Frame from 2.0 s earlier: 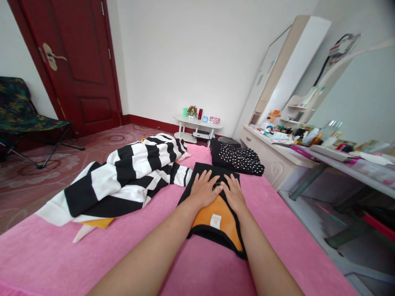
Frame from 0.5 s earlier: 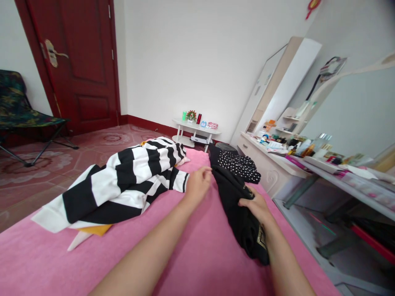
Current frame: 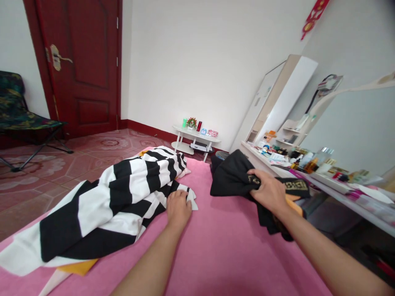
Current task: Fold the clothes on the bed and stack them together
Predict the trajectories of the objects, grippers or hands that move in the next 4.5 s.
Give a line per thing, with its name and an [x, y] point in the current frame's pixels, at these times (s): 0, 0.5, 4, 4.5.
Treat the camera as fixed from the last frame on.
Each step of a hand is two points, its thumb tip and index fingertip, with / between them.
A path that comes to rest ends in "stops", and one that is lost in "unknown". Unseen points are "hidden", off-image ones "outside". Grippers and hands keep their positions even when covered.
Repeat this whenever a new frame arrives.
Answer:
black top with gold trim and orange lining: [247, 183] [233, 170] [240, 174] [240, 174]
right hand: [255, 188]/[248, 173] [230, 184]/[229, 166] [202, 221]/[200, 212] [202, 220]/[200, 212]

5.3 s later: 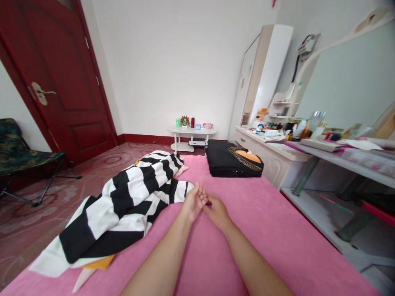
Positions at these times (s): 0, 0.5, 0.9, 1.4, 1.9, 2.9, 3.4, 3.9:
left hand: [200, 182]/[201, 192] [197, 183]/[194, 195] [196, 184]/[194, 195] [201, 185]/[203, 185] [190, 183]/[198, 181] [216, 204]/[219, 191] stops
right hand: [205, 205]/[199, 199] [205, 197]/[203, 192] [203, 199]/[204, 193] [215, 188]/[207, 189] [230, 185]/[212, 186] [210, 194]/[209, 192] stops

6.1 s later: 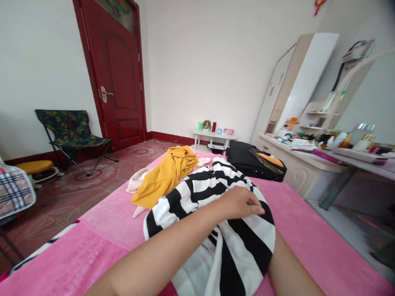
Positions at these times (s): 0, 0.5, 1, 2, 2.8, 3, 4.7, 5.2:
black and white striped garment: [216, 226] [215, 221] [222, 219] [232, 212] [213, 211] [212, 210] [228, 249] [233, 183]
left hand: [262, 212]/[262, 213] [197, 181]/[193, 173] [197, 177]/[194, 172] [217, 176]/[213, 172] [193, 165]/[192, 166] unknown

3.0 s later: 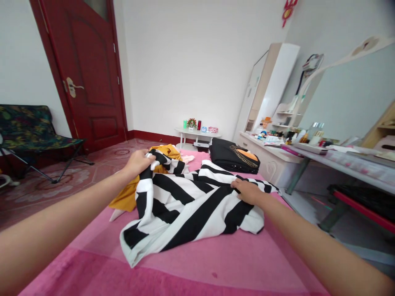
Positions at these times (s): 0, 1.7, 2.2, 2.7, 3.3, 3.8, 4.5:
black and white striped garment: [194, 206] [202, 237] [212, 178] [215, 185] [218, 179] [221, 178] [206, 229]

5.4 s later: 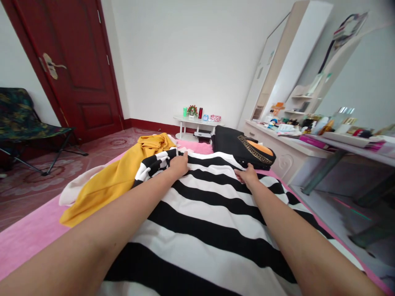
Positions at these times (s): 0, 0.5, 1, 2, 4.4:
black and white striped garment: [210, 214] [210, 214] [209, 215] [204, 241] [192, 253]
left hand: [190, 169]/[187, 153] [193, 159]/[189, 157] [197, 161]/[193, 149] [196, 184]/[193, 173] [142, 113]/[145, 112]
right hand: [235, 170]/[249, 164] [239, 168]/[239, 167] [247, 168]/[252, 163] [228, 186]/[233, 177] [219, 191]/[214, 187]

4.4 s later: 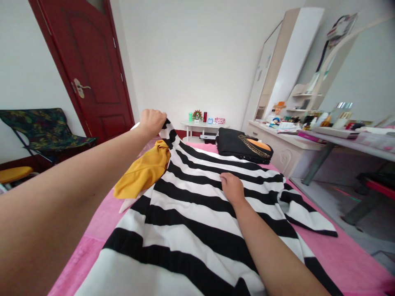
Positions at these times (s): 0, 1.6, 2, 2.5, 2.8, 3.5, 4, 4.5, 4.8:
black and white striped garment: [204, 214] [204, 223] [223, 218] [223, 208] [228, 209] [227, 197] [219, 190] [220, 188] [221, 194]
left hand: [164, 123]/[165, 121] [150, 217]/[143, 208] [202, 249]/[208, 243] [207, 172]/[206, 162] [209, 181]/[208, 173] [209, 181]/[209, 173] [208, 180]/[204, 166] [208, 180]/[208, 171] [205, 181]/[209, 170]
right hand: [223, 178]/[218, 176] [202, 165]/[209, 152] [212, 163]/[220, 155] [219, 165]/[224, 160] [233, 165]/[232, 160] [222, 153]/[218, 151] [201, 147]/[202, 149] [203, 149]/[204, 149] [205, 155]/[206, 152]

